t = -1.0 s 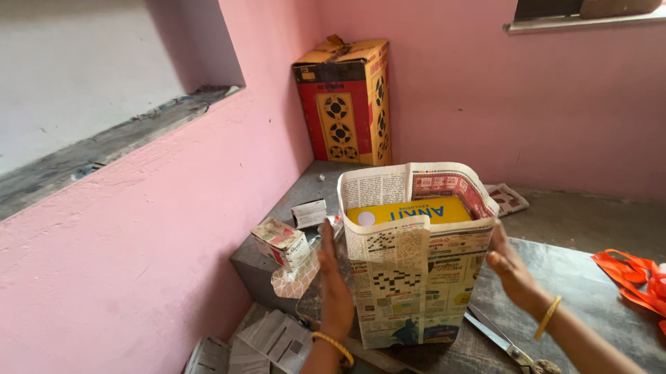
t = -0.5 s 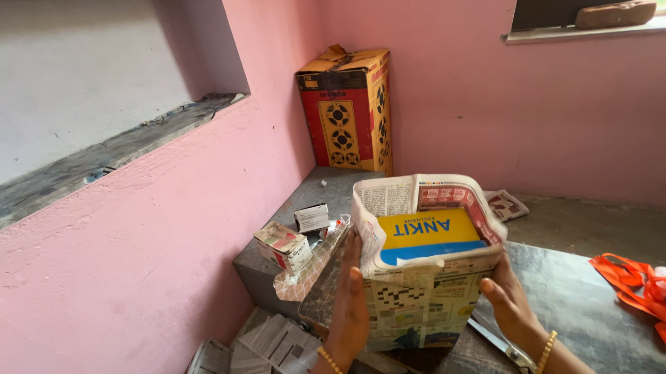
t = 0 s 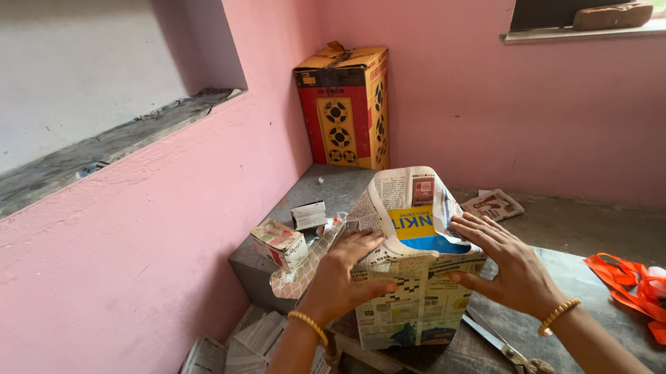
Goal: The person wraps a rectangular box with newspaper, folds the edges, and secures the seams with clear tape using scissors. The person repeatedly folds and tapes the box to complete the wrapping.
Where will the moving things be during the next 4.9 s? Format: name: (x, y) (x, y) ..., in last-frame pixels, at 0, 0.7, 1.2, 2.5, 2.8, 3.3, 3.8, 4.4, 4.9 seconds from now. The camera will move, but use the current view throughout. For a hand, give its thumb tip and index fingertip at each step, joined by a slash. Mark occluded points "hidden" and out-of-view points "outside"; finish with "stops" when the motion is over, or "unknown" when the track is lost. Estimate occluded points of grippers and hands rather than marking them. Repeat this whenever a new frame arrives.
newspaper-wrapped box: (413, 268) (416, 271) (415, 268) (416, 280) (415, 280) (414, 279) (412, 279) (414, 284) (406, 288)
left hand: (395, 290)/(381, 241) (390, 252)/(384, 252) (385, 239)/(377, 233) (382, 241)/(376, 222) (383, 239)/(380, 220) (373, 246)/(376, 243) (366, 239)/(383, 239) (425, 256)/(407, 226) (400, 255)/(399, 219)
right hand: (453, 276)/(452, 223) (457, 254)/(444, 232) (447, 237)/(445, 224) (442, 236)/(435, 204) (451, 228)/(438, 204) (460, 232)/(452, 231) (470, 229)/(459, 233) (449, 216)/(446, 213) (404, 254)/(402, 221)

